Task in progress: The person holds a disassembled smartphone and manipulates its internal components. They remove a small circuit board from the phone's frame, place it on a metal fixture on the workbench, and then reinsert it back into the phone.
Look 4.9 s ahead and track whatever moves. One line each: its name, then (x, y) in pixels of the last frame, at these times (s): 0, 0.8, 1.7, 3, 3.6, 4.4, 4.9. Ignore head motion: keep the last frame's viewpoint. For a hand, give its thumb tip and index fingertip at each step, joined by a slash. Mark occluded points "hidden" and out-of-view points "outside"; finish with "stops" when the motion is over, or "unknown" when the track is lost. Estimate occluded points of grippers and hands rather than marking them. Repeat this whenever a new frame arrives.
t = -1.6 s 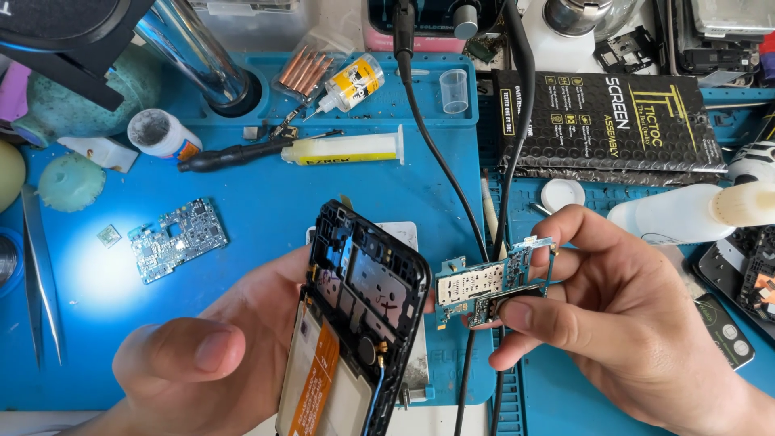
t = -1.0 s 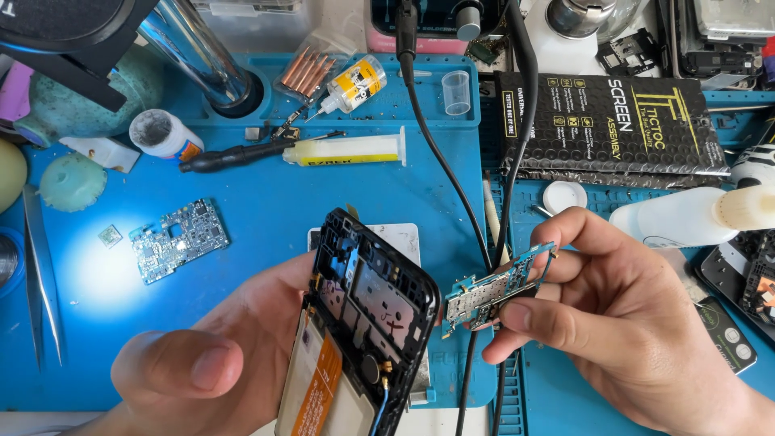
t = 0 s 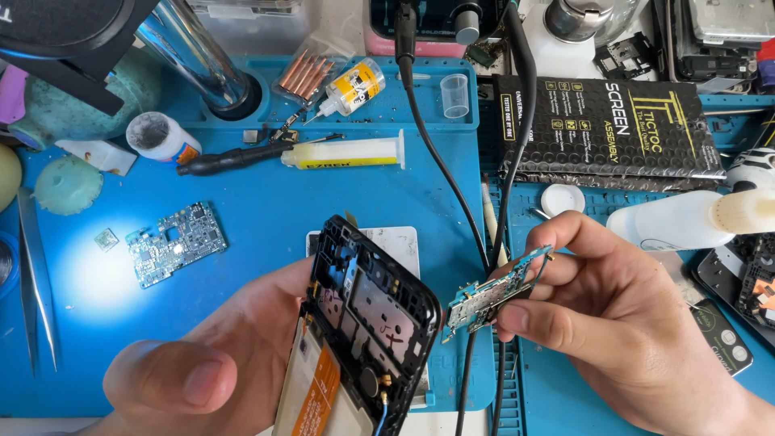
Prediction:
blue phone motherboard with silver SIM slot: (494, 296) (487, 286) (483, 291) (486, 294) (489, 297) (503, 309) (490, 295)
left hand: (246, 350)/(401, 252) (256, 348)/(390, 252) (248, 348)/(393, 252) (246, 354)/(379, 252) (237, 348)/(395, 247) (224, 361)/(393, 260) (239, 353)/(385, 249)
right hand: (517, 318)/(534, 254) (513, 322)/(546, 236) (501, 328)/(506, 306) (505, 332)/(533, 254) (505, 333)/(534, 246) (502, 335)/(550, 295) (504, 334)/(522, 259)

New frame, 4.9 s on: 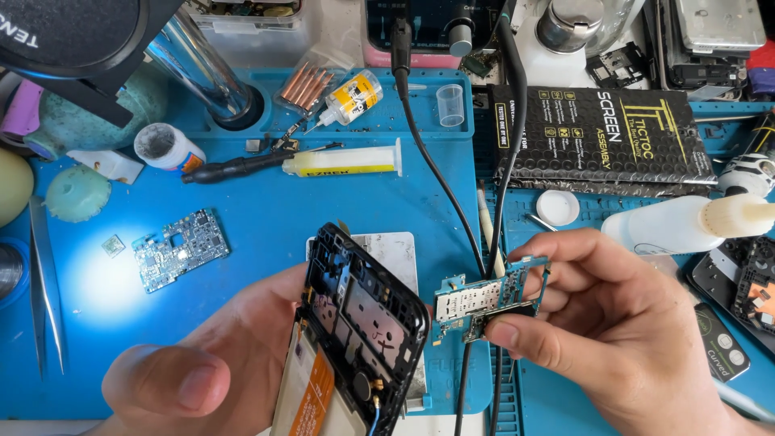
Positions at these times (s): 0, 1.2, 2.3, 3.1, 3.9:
left hand: (245, 348)/(385, 253) (243, 354)/(401, 254) (231, 362)/(397, 260) (233, 366)/(395, 264) (229, 370)/(399, 271)

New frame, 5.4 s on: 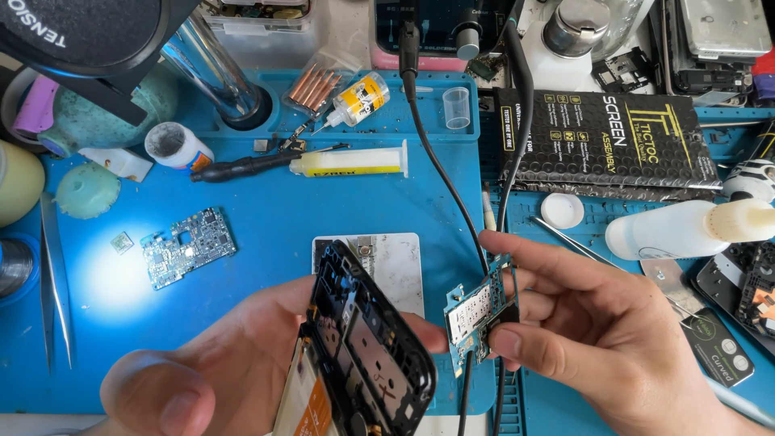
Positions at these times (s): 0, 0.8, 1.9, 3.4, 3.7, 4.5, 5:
disassembled black smartphone frame: (354, 369) (352, 352) (359, 371) (359, 353) (356, 355) (288, 311) (282, 315)
blue phone motherboard with silver SIM slot: (480, 312) (490, 307) (493, 320) (494, 305) (490, 304) (473, 303) (443, 313)
left hand: (224, 380)/(412, 278) (227, 373)/(405, 276) (218, 393)/(434, 328) (239, 372)/(408, 269) (242, 366)/(402, 264) (215, 294)/(324, 250) (191, 271)/(318, 215)
right hand: (500, 344)/(485, 239) (506, 348)/(517, 265) (505, 346)/(534, 279) (507, 345)/(524, 267) (507, 350)/(514, 257) (490, 342)/(496, 255) (471, 341)/(457, 262)

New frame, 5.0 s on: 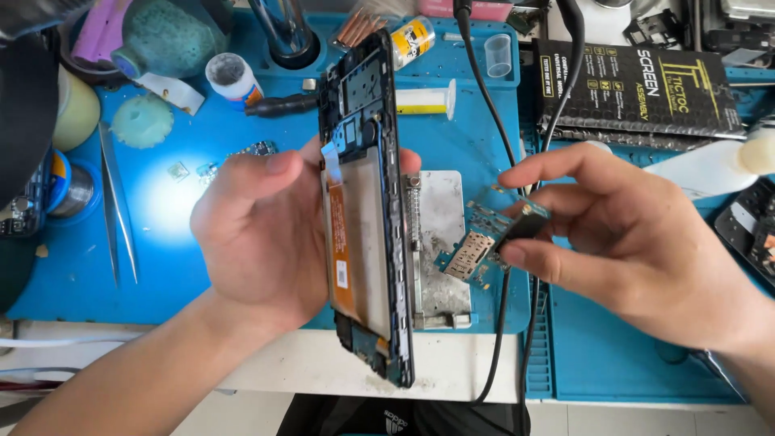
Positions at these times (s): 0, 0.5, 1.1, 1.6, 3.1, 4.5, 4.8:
disassembled black smartphone frame: (363, 212) (360, 202) (369, 208) (307, 269) (469, 362) (741, 234) (741, 234)
blue phone motherboard with silver SIM slot: (487, 240) (450, 272) (446, 291) (419, 286) stops
left hand: (294, 158)/(394, 125) (250, 167)/(370, 130) (261, 159)/(347, 131) (279, 245)/(316, 190) unknown
right hand: (517, 259)/(506, 188) (476, 269)/(407, 203) (423, 283)/(417, 287) (421, 274)/(386, 251) outside/(655, 383) (765, 325)/outside (590, 363)/(584, 294)

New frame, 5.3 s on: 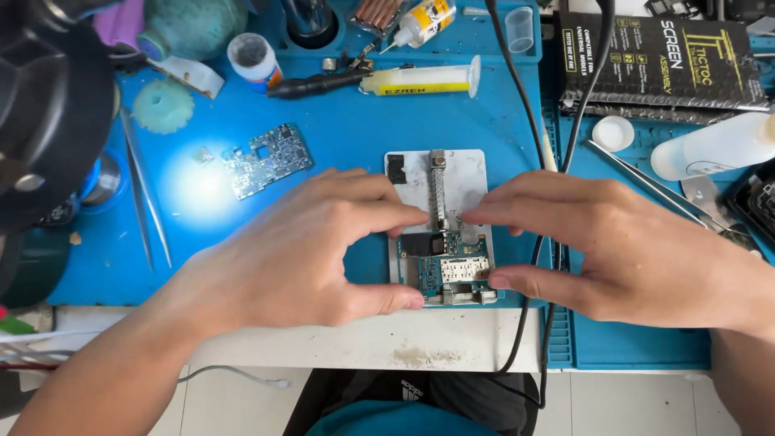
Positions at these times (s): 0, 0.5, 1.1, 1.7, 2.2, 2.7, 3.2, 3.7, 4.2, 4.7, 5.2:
left hand: (423, 303)/(431, 228) (420, 309)/(434, 233) (422, 321)/(449, 214) (421, 319)/(453, 222) (419, 316)/(451, 224) (418, 321)/(462, 228) (416, 321)/(461, 223) (404, 307)/(461, 221) (409, 319)/(458, 221) (414, 312)/(457, 217) (417, 308)/(452, 234)
right hand: (499, 283)/(461, 217) (502, 294)/(461, 229) (502, 294)/(457, 229) (502, 298)/(458, 229) (503, 298)/(457, 231) (503, 296)/(459, 233) (504, 298)/(460, 232) (504, 298)/(461, 232) (503, 297)/(463, 233) (504, 296)/(460, 236) (500, 278)/(458, 226)

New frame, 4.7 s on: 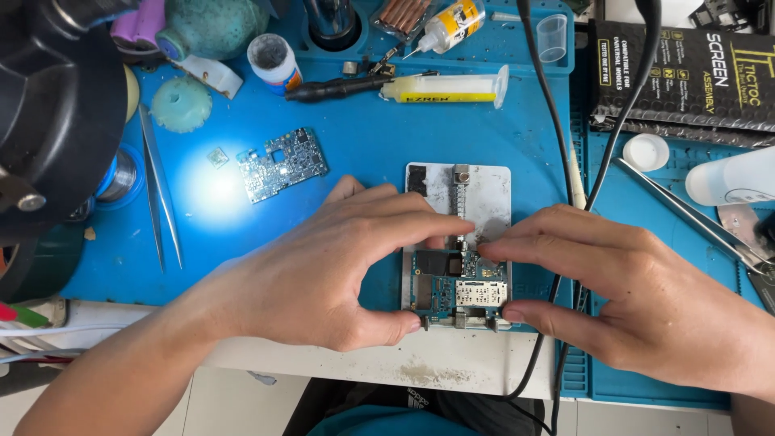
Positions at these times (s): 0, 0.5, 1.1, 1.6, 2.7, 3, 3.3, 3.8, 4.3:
left hand: (423, 330)/(473, 233) (426, 327)/(467, 250) (424, 327)/(472, 255) (425, 336)/(460, 180) (428, 354)/(426, 242) (425, 355)/(423, 241) (426, 357)/(424, 245) (427, 353)/(423, 246) (428, 348)/(420, 250)
right hand: (518, 318)/(475, 251) (515, 300)/(474, 242) (498, 217)/(464, 174) (485, 232)/(463, 181) (459, 226)/(467, 210) (465, 220)/(464, 209) (470, 216)/(459, 204) (462, 217)/(466, 201) (464, 202)/(501, 231)

